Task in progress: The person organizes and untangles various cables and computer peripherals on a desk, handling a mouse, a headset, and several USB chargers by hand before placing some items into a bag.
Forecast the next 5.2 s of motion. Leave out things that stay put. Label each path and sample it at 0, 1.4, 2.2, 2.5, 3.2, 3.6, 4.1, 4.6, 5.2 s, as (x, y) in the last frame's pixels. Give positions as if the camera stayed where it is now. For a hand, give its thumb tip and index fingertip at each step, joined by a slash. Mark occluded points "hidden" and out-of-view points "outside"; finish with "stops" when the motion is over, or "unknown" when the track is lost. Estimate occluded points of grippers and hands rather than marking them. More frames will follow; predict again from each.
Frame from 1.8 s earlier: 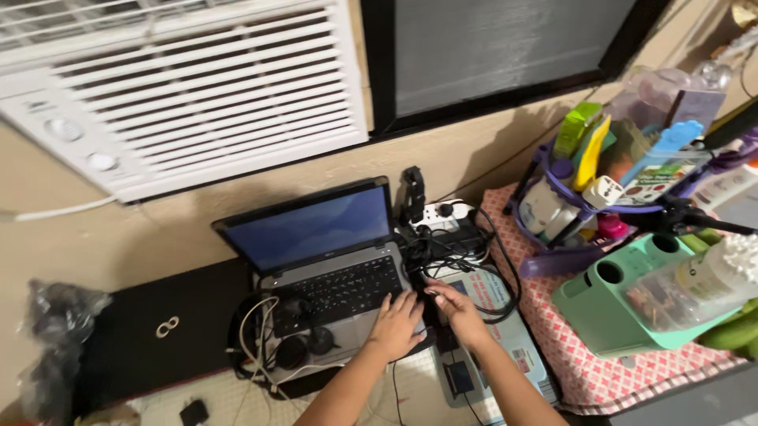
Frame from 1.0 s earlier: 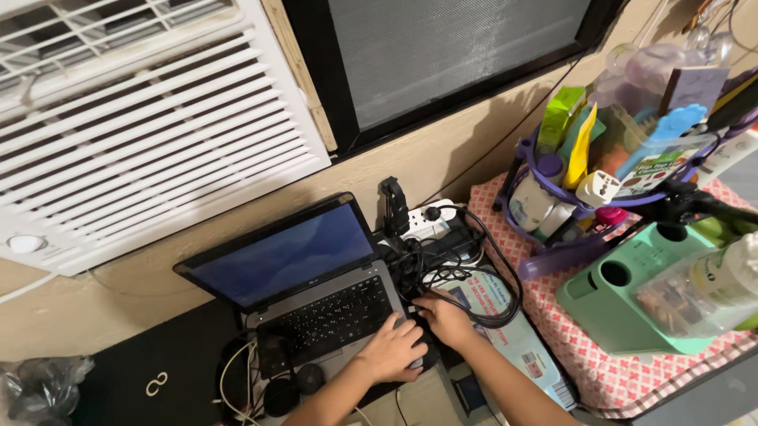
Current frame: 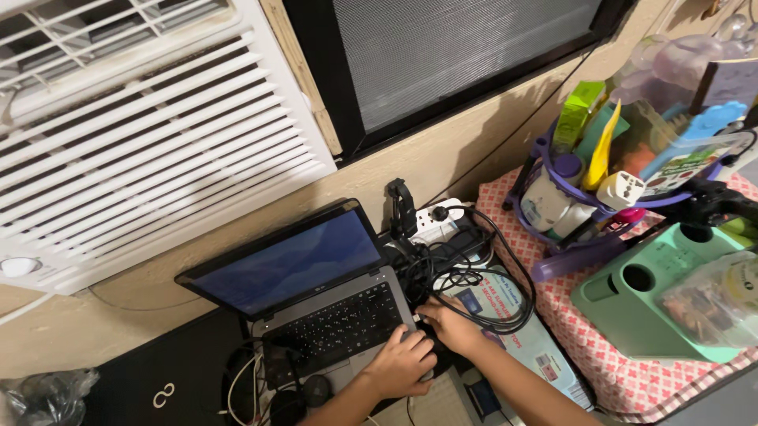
left hand: (429, 385)/(426, 363) (426, 385)/(424, 368) (427, 392)/(425, 373) (429, 392)/(427, 373) (432, 394)/(434, 377) (436, 389)/(434, 375) (433, 370)/(423, 340) (243, 410)/(207, 416) outside
right hand: (428, 319)/(417, 310) (423, 313)/(415, 306) (425, 330)/(417, 320) (431, 325)/(421, 315) (428, 320)/(418, 311) (427, 320)/(421, 306) (435, 331)/(424, 314) (321, 382)/(317, 349) (308, 366)/(302, 346)

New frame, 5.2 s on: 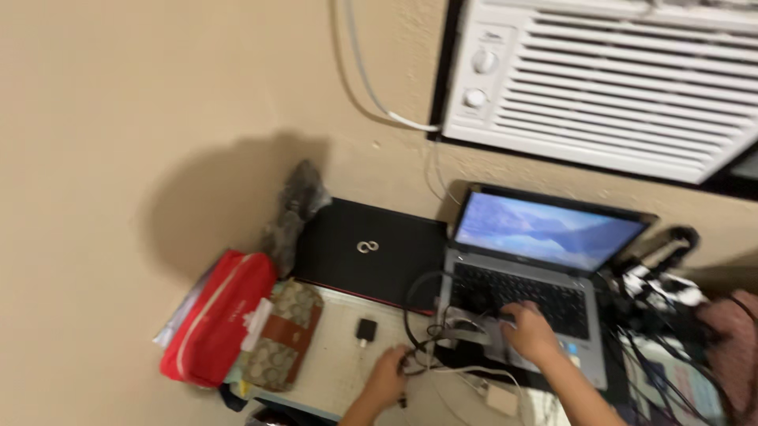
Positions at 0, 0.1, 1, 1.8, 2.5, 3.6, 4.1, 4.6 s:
black laptop: (370, 251) (370, 251) (370, 251) (370, 251) (370, 251) (370, 251) (379, 244) (367, 230)
black wired headset: (462, 319) (464, 318) (478, 323) stops
gray plastic bag with coiled cable: (304, 192) (304, 192) (384, 248) (464, 297) (420, 261) (334, 339) stops
gray plastic bag with adapter: (282, 239) (282, 239) (282, 239) (314, 194) (362, 267) hidden hidden hidden
left hand: (402, 371)/(411, 347) (407, 375)/(406, 342) (350, 231)/(351, 215) (331, 222)/(325, 212) (349, 253)/(342, 234) (357, 274)/(339, 279) (347, 283)/(336, 279) (370, 261)/(366, 263)
right hand: (502, 324)/(504, 306) (503, 314)/(511, 293) (479, 285)/(487, 251) (482, 315)/(478, 298) (439, 258)/(437, 243) (390, 303)/(383, 262) (399, 296)/(390, 269) (403, 248)/(393, 234)

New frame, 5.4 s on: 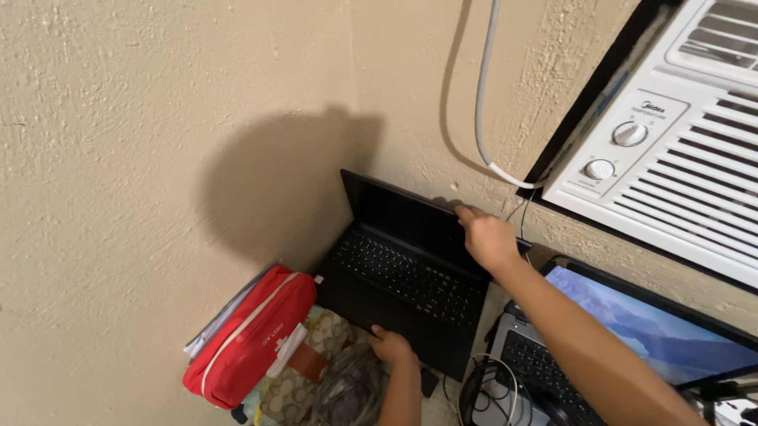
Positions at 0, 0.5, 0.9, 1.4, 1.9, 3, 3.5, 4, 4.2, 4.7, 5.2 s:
small white crumpled tissue: hidden hidden hidden hidden hidden (462, 298) (509, 354) (550, 420) outside outside outside
left hand: (370, 327)/(374, 332) (374, 328)/(367, 330) (429, 324)/(401, 296) (424, 340)/(391, 319) (419, 344)/(387, 321) (418, 347)/(388, 321) (500, 330)/(497, 341) (544, 417)/(542, 398) outside outside outside
right hand: (465, 224)/(459, 211) (470, 209)/(473, 198) (482, 241)/(467, 204) (463, 251)/(471, 210) (481, 294)/(474, 280) (484, 303)/(479, 298) (529, 367)/(520, 340) outside/(557, 416) outside outside outside

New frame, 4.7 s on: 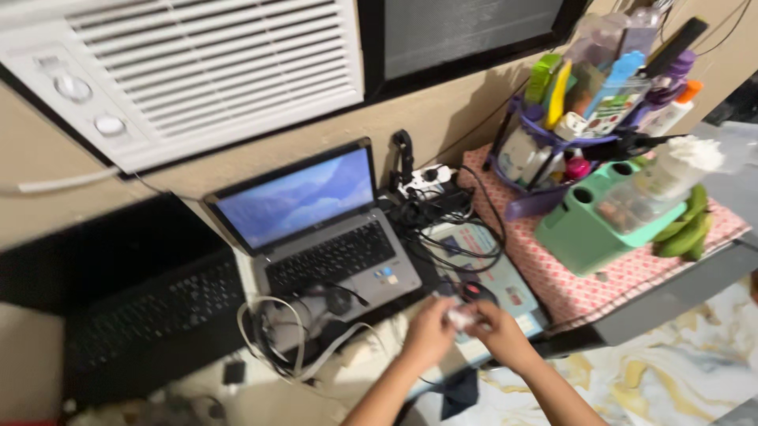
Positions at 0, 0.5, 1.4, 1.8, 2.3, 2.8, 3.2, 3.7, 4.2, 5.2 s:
black charger with white cable: (235, 373) (235, 373) (235, 373) (247, 357) (251, 296) (152, 212) (157, 215) (185, 231) (259, 254) (294, 279)
small white crumpled tissue: (462, 318) (392, 376) outside hidden hidden hidden hidden hidden hidden hidden
left hand: (454, 321)/(453, 304) (394, 379)/(377, 360) outside (265, 370)/(234, 362) (243, 300)/(247, 300) (178, 218)/(171, 209) (126, 166)/(138, 198) (110, 175)/(137, 175) (245, 228)/(257, 235) (230, 246)/(260, 240)
right hand: (466, 330)/(463, 316) (437, 372)/(418, 363) (375, 417)/(366, 414) (360, 324)/(352, 325) (290, 328)/(272, 288) (277, 214)/(281, 223) outside (276, 281)/(235, 271) (296, 243)/(292, 247) (299, 265)/(291, 273)

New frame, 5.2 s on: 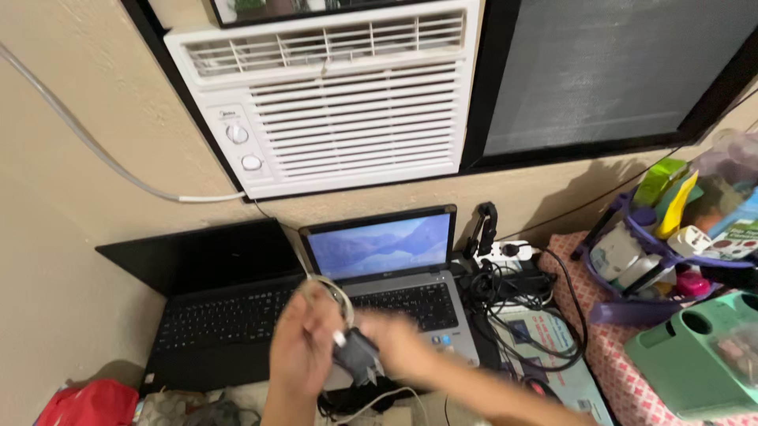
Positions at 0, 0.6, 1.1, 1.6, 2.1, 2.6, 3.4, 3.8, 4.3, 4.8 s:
black charger with white cable: (349, 343) (382, 332) (348, 346) (318, 339) (341, 355) (348, 347) (338, 327) (348, 336) (386, 335) (425, 304)
left hand: (302, 300)/(328, 299) (350, 295)/(362, 299) (340, 341)/(350, 352) (302, 317)/(314, 316) (327, 340)/(347, 353) (343, 338)/(348, 336) (332, 300)/(329, 314) (348, 305)/(354, 324) (386, 299)/(384, 316) (416, 285)/(418, 288)
right hand: (357, 329)/(347, 333) (394, 316)/(380, 311) (386, 286)/(383, 290) (364, 376)/(341, 366) (342, 349)/(337, 348) (363, 327)/(366, 324) (341, 322)/(340, 312) (357, 325)/(357, 316) (393, 318)/(393, 311) (427, 312)/(427, 283)

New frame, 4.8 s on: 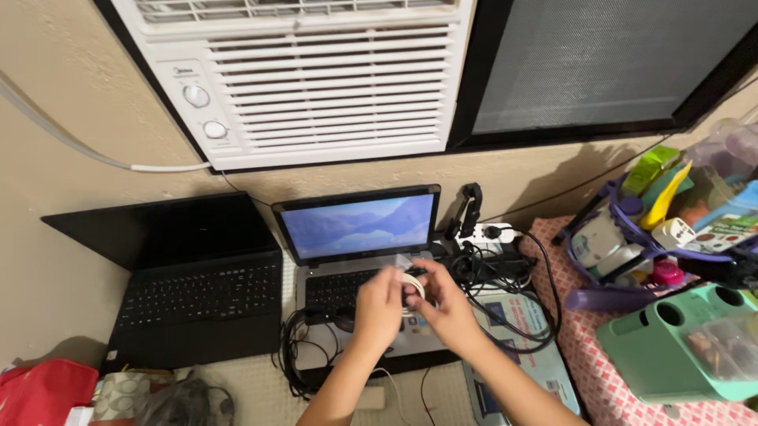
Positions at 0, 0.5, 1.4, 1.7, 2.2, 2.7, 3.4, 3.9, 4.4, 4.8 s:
black charger with white cable: (409, 293) (420, 292) (426, 328) (454, 312) (556, 309) (422, 309) (226, 347) (176, 302) (145, 285) (124, 278)
left hand: (400, 271)/(403, 274) (405, 275)/(404, 263) (417, 302)/(417, 303) (444, 282)/(444, 287) (561, 275)/(559, 276) (409, 285)/(409, 278) (213, 337)/(218, 332) (170, 307)/(169, 306) (138, 297)/(131, 296) (139, 291)/(116, 290)
right hand: (410, 299)/(411, 268) (426, 304)/(423, 281) (418, 287)/(432, 297) (457, 290)/(455, 275) (553, 313)/(539, 317) (422, 306)/(422, 311) (252, 364)/(249, 347) (217, 304)/(218, 291) (186, 284)/(179, 282) (196, 283)/(190, 277)

